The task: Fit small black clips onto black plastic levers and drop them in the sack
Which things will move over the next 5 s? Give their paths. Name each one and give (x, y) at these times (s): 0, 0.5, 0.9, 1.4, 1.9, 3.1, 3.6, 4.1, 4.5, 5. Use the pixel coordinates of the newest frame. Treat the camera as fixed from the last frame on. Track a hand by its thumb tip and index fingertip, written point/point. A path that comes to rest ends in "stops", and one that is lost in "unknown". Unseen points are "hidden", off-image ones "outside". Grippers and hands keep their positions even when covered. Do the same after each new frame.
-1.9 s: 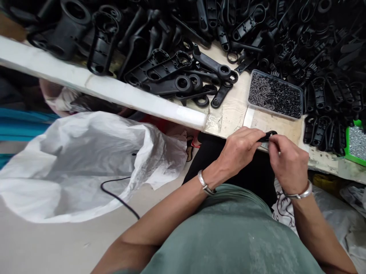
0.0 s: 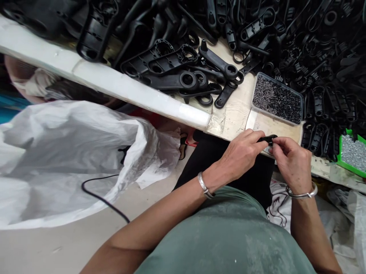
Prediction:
black plastic lever: (266, 140) (268, 139) (268, 139) (267, 141) (278, 142) (336, 143) hidden hidden hidden hidden
black plastic lever: (228, 91) (228, 91) (228, 91) (228, 91) (228, 91) (228, 91) (228, 91) (238, 98) (260, 141) (269, 132)
left hand: (262, 146)/(265, 148) (262, 144)/(267, 144) (261, 142)/(270, 139) (262, 143)/(267, 136) (274, 146)/(280, 141) (234, 124)/(244, 116) (223, 104)/(223, 106) (229, 108)/(230, 109) (268, 141)/(256, 141) (233, 79)/(239, 86)
right hand: (275, 144)/(271, 142) (274, 143)/(271, 143) (275, 145)/(267, 148) (281, 142)/(280, 137) (283, 144)/(287, 134) (342, 139)/(343, 129) unknown

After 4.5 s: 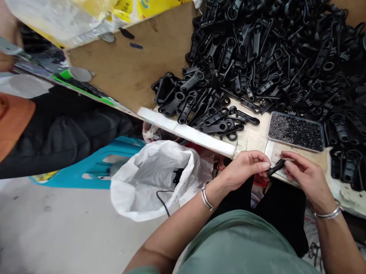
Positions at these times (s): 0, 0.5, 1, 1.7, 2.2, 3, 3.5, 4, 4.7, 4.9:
black plastic lever: (277, 167) (290, 157) (293, 159) (291, 160) (296, 164) (292, 160) stops
black plastic lever: (247, 117) hidden hidden (246, 124) (254, 142) stops
black plastic lever: hidden hidden hidden (241, 120) (252, 133) stops
small black clip: hidden hidden hidden hidden hidden hidden hidden (301, 140) (301, 131) (301, 131)
left hand: (276, 166)/(270, 166) (251, 120)/(256, 122) (251, 107)/(257, 107) (257, 137)/(261, 128) (282, 168)/(287, 157) (280, 146)/(280, 147) (280, 132)/(277, 139) (286, 127)/(287, 130) (299, 132)/(300, 131) (299, 131)/(299, 129)
right hand: (285, 161)/(281, 154) (300, 162)/(294, 161) (302, 162)/(296, 162) (300, 165)/(296, 164) (300, 163)/(293, 165) (299, 137)/(296, 136) (303, 137)/(300, 138) (304, 139)/(303, 136) (303, 129)/(302, 128) (306, 132)/(304, 130)

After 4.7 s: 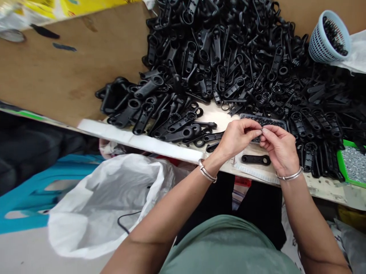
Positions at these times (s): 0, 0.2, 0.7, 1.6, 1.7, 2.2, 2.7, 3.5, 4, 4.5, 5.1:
small black clip: (262, 131) (261, 131) (258, 131) (264, 138) (266, 142) (270, 148) (271, 152) (271, 159) (271, 165) (269, 164) (266, 164)
left hand: (261, 132)/(262, 131) (260, 131)/(260, 129) (256, 133)/(259, 131) (265, 141)/(262, 138) (268, 144)/(264, 140) (269, 151)/(266, 147) (270, 155)/(267, 152) (270, 160)/(265, 156) (271, 162)/(266, 159) (274, 168)/(270, 165) (271, 169)/(267, 166)
right hand: (262, 129)/(263, 128) (264, 131)/(265, 130) (258, 129)/(260, 130) (267, 139)/(269, 135) (270, 142)/(270, 138) (274, 155)/(275, 149) (276, 157)/(274, 152) (275, 161)/(274, 156) (271, 166)/(274, 163) (269, 168)/(275, 165) (267, 166)/(269, 162)

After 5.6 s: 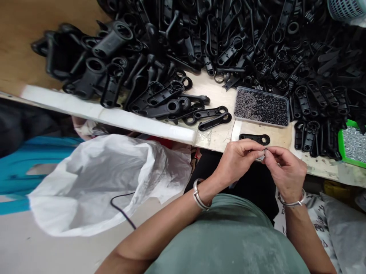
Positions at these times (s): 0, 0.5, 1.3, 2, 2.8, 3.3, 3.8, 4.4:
black plastic lever: (254, 139) (256, 140) (255, 142) (255, 141) (261, 144) (283, 149) (293, 136) (290, 132)
black plastic lever: (215, 122) (215, 122) (215, 122) (215, 122) (215, 122) (215, 122) (216, 118) (248, 139)
small black clip: (265, 150) (270, 144) (262, 141) hidden hidden hidden hidden hidden
left hand: (263, 152)/(268, 153) (251, 143)/(253, 144) (250, 146)/(254, 147) (248, 146)/(254, 147) (254, 157)/(259, 157) (234, 148)/(238, 142) (213, 121)/(217, 124) (240, 136)/(244, 138)
right hand: (267, 152)/(265, 151) (272, 146)/(269, 146) (263, 144)/(262, 149) (263, 144)/(263, 148) (263, 147)/(269, 136) (288, 145)/(289, 127) (298, 131)/(301, 123) (257, 136)/(256, 129)

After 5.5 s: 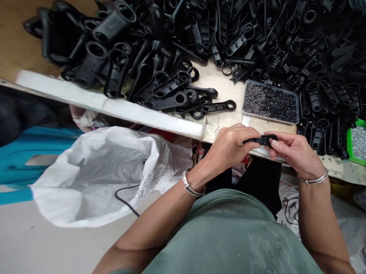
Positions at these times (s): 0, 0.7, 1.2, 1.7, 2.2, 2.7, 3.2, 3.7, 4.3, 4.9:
black plastic lever: (261, 141) (256, 135) (255, 133) (255, 133) (255, 133) (255, 133) (255, 133) (255, 133) (255, 133) hidden
small black clip: hidden hidden hidden hidden (281, 104) (280, 108) (283, 121) (273, 126) (270, 130) (271, 132)
left hand: (258, 143)/(262, 141) (251, 137)/(255, 135) (249, 99)/(251, 109) (254, 97)/(252, 109) (254, 97)/(262, 101) (266, 104)/(267, 99) (267, 125)/(271, 112) (267, 131)/(276, 118) (263, 131)/(277, 120) (267, 132)/(277, 128)
right hand: (269, 142)/(263, 135) (278, 127)/(275, 125) (276, 110)/(273, 111) (284, 108)/(281, 109) (282, 106)/(280, 103) (283, 107)/(281, 103) (285, 124)/(287, 120) (272, 131)/(276, 126) (270, 135)/(270, 130) (272, 136)/(269, 133)

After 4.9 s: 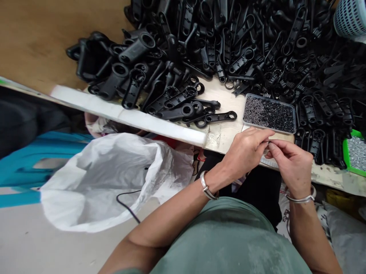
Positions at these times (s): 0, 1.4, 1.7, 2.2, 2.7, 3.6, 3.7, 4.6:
black plastic lever: hidden (255, 146) (254, 146) (253, 146) (254, 146) (259, 147) (259, 147) (339, 144)
small black clip: (268, 141) (267, 147) (262, 146) hidden hidden hidden hidden hidden
left hand: (265, 141)/(274, 137) (250, 148)/(255, 145) (250, 148)/(256, 144) (249, 148)/(254, 145) (250, 148)/(254, 145) (255, 152)/(260, 149) (255, 153)/(260, 150) (222, 117)/(225, 114)
right hand: (270, 145)/(267, 142) (269, 149)/(266, 150) (264, 148)/(262, 149) (261, 147)/(260, 154) (262, 148)/(262, 153) (263, 148)/(268, 140) (262, 149)/(268, 143) (332, 136)/(340, 119)

